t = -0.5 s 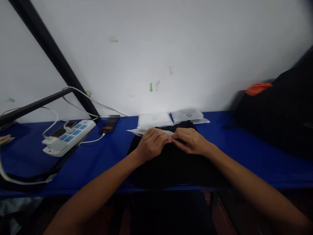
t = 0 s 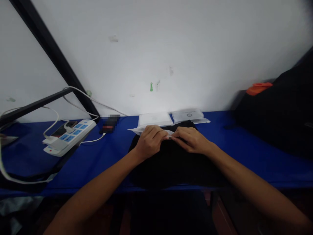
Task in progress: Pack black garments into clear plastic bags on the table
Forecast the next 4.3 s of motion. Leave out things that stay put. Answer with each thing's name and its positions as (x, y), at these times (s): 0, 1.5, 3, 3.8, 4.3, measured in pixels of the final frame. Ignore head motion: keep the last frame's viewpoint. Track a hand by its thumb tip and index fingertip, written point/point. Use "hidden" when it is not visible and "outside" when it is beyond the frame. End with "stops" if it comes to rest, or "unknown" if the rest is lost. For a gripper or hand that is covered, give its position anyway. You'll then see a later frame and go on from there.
clear plastic bag: (167, 133) (167, 124) stops
black garment: hidden (167, 126) (168, 122) (169, 129) (172, 132)
left hand: (166, 136)/(167, 136) (151, 122)/(149, 123) (148, 123)/(147, 123) (155, 129)/(154, 129) (161, 135)/(160, 133)
right hand: (174, 140)/(172, 140) (189, 120)/(189, 121) (192, 119)/(193, 120) (177, 134)/(171, 128) (179, 132)/(173, 128)

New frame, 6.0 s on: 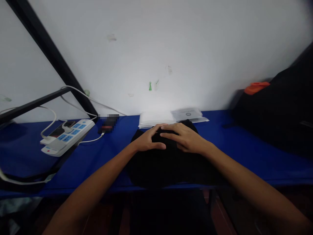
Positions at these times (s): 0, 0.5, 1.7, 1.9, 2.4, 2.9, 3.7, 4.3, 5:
left hand: (167, 147)/(169, 126) (148, 146)/(156, 119) (141, 136)/(142, 130) (150, 143)/(156, 136) (154, 132)/(150, 135) (154, 128)/(150, 128) (151, 144)/(148, 141) (139, 139)/(133, 133) (138, 132)/(134, 130)
right hand: (176, 141)/(161, 135) (190, 133)/(180, 130) (203, 139)/(192, 138) (200, 145)/(192, 139) (196, 148)/(188, 138) (188, 121)/(187, 117) (191, 141)/(192, 140) (192, 133)/(189, 130) (189, 120)/(188, 116)

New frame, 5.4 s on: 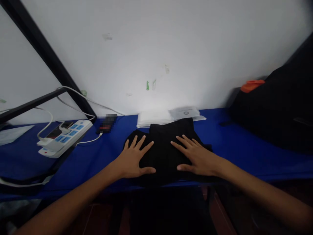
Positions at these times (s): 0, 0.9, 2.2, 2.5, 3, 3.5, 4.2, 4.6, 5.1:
clear plastic bag: (185, 114) (184, 114) (165, 125) (162, 129) (162, 129) (164, 123) (163, 126) (166, 127) (165, 121)
left hand: (154, 172)/(154, 142) (172, 158)/(171, 133) (155, 126)/(154, 122) (163, 133)/(166, 130) (164, 136)/(167, 133) (147, 118)/(146, 120) (153, 124)/(152, 122) (157, 128)/(156, 125) (159, 131)/(157, 127)
right hand: (178, 168)/(172, 142) (192, 119)/(185, 112) (178, 124)/(178, 123) (169, 133)/(170, 132) (170, 135)/(168, 136) (183, 117)/(184, 117) (178, 126)/(170, 124) (179, 126)/(168, 121) (178, 129)/(168, 122)

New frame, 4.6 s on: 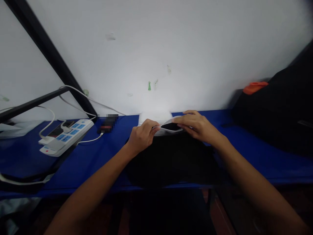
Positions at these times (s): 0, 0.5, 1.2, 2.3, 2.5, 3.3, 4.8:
clear plastic bag: (168, 128) (166, 122) (156, 118) stops
black garment: (170, 127) (172, 129) (168, 130) (168, 137) stops
left hand: (159, 128)/(158, 126) (161, 131)/(158, 128) (148, 123)/(147, 122) (143, 140)/(145, 133) (141, 150)/(146, 139) (152, 139)/(155, 139) (147, 142)/(145, 142)
right hand: (181, 127)/(170, 122) (179, 130)/(170, 122) (185, 123)/(174, 117) (200, 133)/(190, 135) (195, 138)/(186, 137) (187, 137)/(186, 138) (188, 140)/(188, 139)

